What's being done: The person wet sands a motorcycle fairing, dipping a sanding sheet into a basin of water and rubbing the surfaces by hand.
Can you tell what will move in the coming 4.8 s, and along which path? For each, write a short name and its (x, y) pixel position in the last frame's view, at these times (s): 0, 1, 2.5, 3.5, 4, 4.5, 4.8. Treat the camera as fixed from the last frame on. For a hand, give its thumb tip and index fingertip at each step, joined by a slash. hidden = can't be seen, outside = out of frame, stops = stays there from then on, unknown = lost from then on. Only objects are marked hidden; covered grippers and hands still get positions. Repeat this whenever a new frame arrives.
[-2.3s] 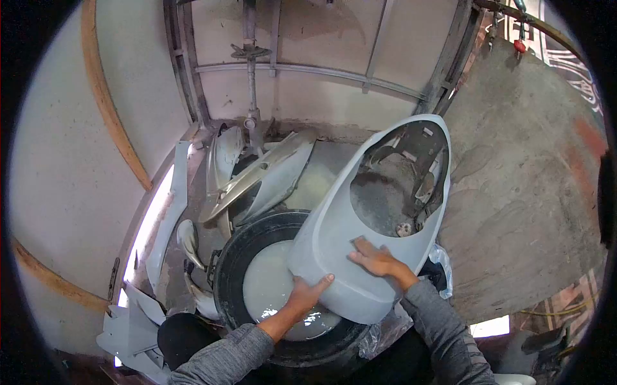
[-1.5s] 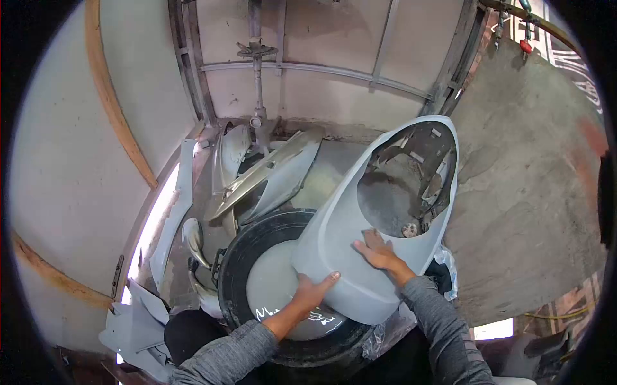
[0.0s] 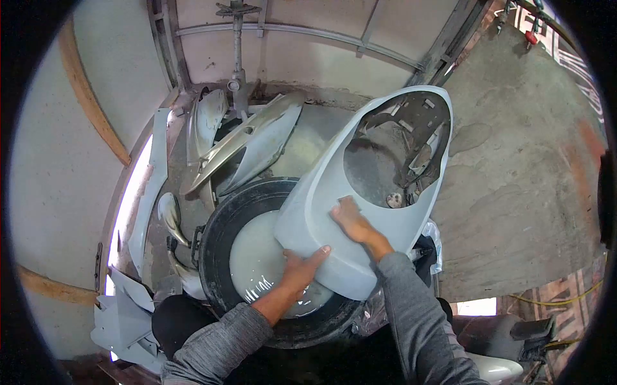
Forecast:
small dark gray sanding sheet: (347, 203) (345, 246) (356, 224) (353, 206) (332, 211) (359, 208) (366, 206)
right hand: (337, 211)/(349, 202) (350, 267)/(344, 244) (348, 235)/(353, 221) (337, 217)/(349, 201) (326, 235)/(330, 209) (340, 223)/(351, 203) (346, 215)/(359, 200)

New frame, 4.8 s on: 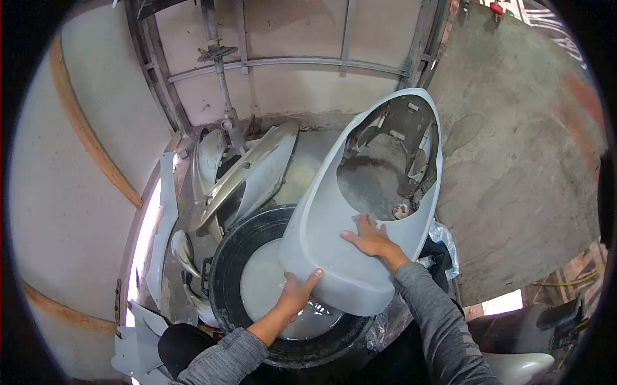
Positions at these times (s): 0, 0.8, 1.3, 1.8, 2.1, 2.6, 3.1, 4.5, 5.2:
small dark gray sanding sheet: (363, 221) (317, 252) (362, 231) (322, 255) (345, 244) (376, 230) (330, 263) (358, 254) (372, 248)
right hand: (344, 232)/(357, 217) (324, 283)/(316, 253) (346, 250)/(351, 232) (335, 275)/(323, 252) unknown

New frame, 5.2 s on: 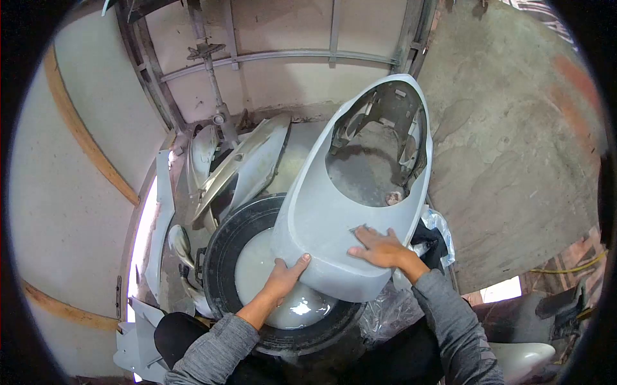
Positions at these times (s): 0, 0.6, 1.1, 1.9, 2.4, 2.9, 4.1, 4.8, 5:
large light gray motorcycle fairing with oval opening: (350, 202) (349, 202) (351, 202) (351, 201) (349, 203) (339, 217) (356, 206) (361, 203) (362, 204)
small dark gray sanding sheet: (360, 233) (357, 235) (333, 248) (371, 227) (349, 233) (326, 256) (379, 232) stops
left hand: (309, 255)/(282, 263) (309, 255)/(284, 264) (310, 255)/(287, 266) (309, 255)/(284, 265) (308, 255)/(284, 262) (263, 267)/(267, 268) (350, 253)/(337, 233) (352, 263)/(336, 239) (345, 243)/(328, 219)
right hand: (344, 256)/(349, 235) (349, 254)/(356, 232) (342, 268)/(339, 245) (345, 248)/(361, 228) (338, 244)/(352, 228) (327, 259)/(323, 251) (381, 232)/(380, 228) stops

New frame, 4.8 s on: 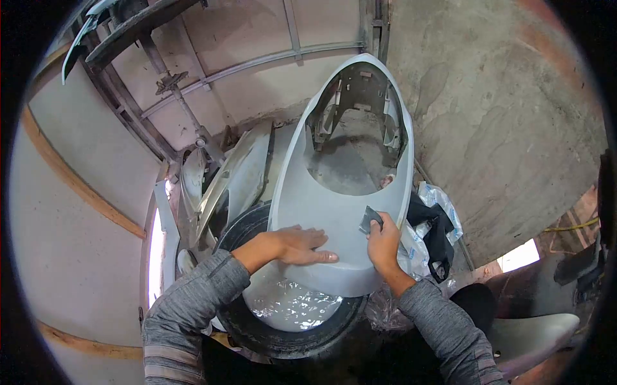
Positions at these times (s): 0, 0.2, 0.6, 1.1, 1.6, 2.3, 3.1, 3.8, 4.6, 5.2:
large light gray motorcycle fairing with oval opening: (342, 195) (342, 196) (342, 195) (341, 197) (343, 197) (338, 199) (335, 200) (328, 198) (323, 195) (323, 196)
small dark gray sanding sheet: (370, 220) (370, 221) (366, 223) (366, 223) (363, 225) (364, 225) (365, 225) (328, 254) (347, 226) (351, 226)
left hand: (336, 260)/(322, 237) (330, 239)/(315, 218) (317, 205)/(304, 177) (323, 219)/(304, 195) (305, 211)/(295, 180) (308, 223)/(291, 198) (337, 255)/(319, 244) (303, 299)/(315, 261) (301, 283)/(312, 249) (299, 283)/(311, 250)
right hand: (374, 221)/(372, 216) (373, 223)/(371, 217) (370, 223)/(369, 217) (370, 224)/(369, 218) (367, 226)/(366, 220) (367, 227)/(367, 220) (368, 226)/(367, 219) (341, 257)/(327, 250) (349, 234)/(345, 231) (354, 235)/(349, 232)

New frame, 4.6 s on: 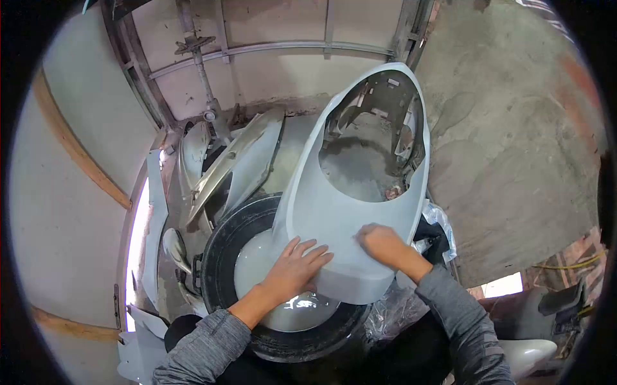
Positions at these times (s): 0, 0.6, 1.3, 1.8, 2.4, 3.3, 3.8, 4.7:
small dark gray sanding sheet: (363, 234) (367, 234) (341, 253) (382, 237) (371, 266) (394, 253) (379, 258) (395, 245)
left hand: (312, 287)/(332, 254) (310, 287)/(330, 254) (309, 285)/(325, 247) (340, 282)/(330, 245) (339, 279)/(330, 245) stops
right hand: (365, 242)/(360, 238) (368, 244)/(363, 239) (354, 257)/(340, 252) (386, 250)/(377, 246) (378, 277)/(367, 270) (395, 266)/(386, 258) (384, 266)/(374, 261) (401, 256)/(393, 245)

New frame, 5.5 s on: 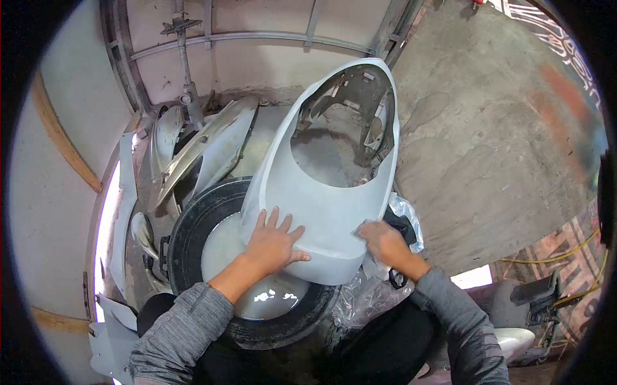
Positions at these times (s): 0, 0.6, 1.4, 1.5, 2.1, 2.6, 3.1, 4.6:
small dark gray sanding sheet: (363, 229) (357, 224) (357, 237) (377, 208) (381, 195) (370, 214) (377, 187) (357, 211)
right hand: (368, 242)/(358, 229) (356, 236)/(348, 232) (366, 242)/(358, 236) (378, 225)/(372, 218) (383, 206)/(382, 200) (359, 248)/(365, 214) (349, 215)/(369, 189) (323, 219)/(351, 208)

